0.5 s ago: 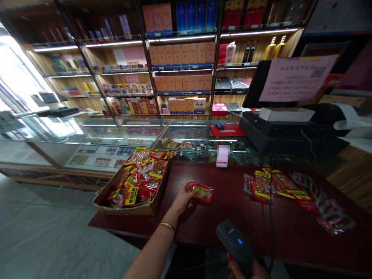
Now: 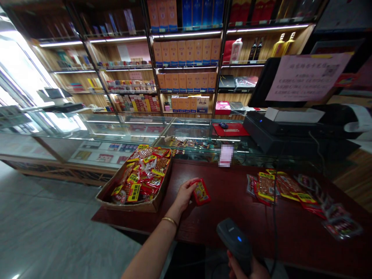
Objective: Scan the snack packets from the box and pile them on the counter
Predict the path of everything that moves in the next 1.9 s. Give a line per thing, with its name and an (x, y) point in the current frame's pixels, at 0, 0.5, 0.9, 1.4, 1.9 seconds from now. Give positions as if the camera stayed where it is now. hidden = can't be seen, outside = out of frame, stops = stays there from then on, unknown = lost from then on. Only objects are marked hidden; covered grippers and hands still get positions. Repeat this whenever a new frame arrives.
black handheld barcode scanner: hidden (235, 242) (236, 243) (233, 241) (221, 225)

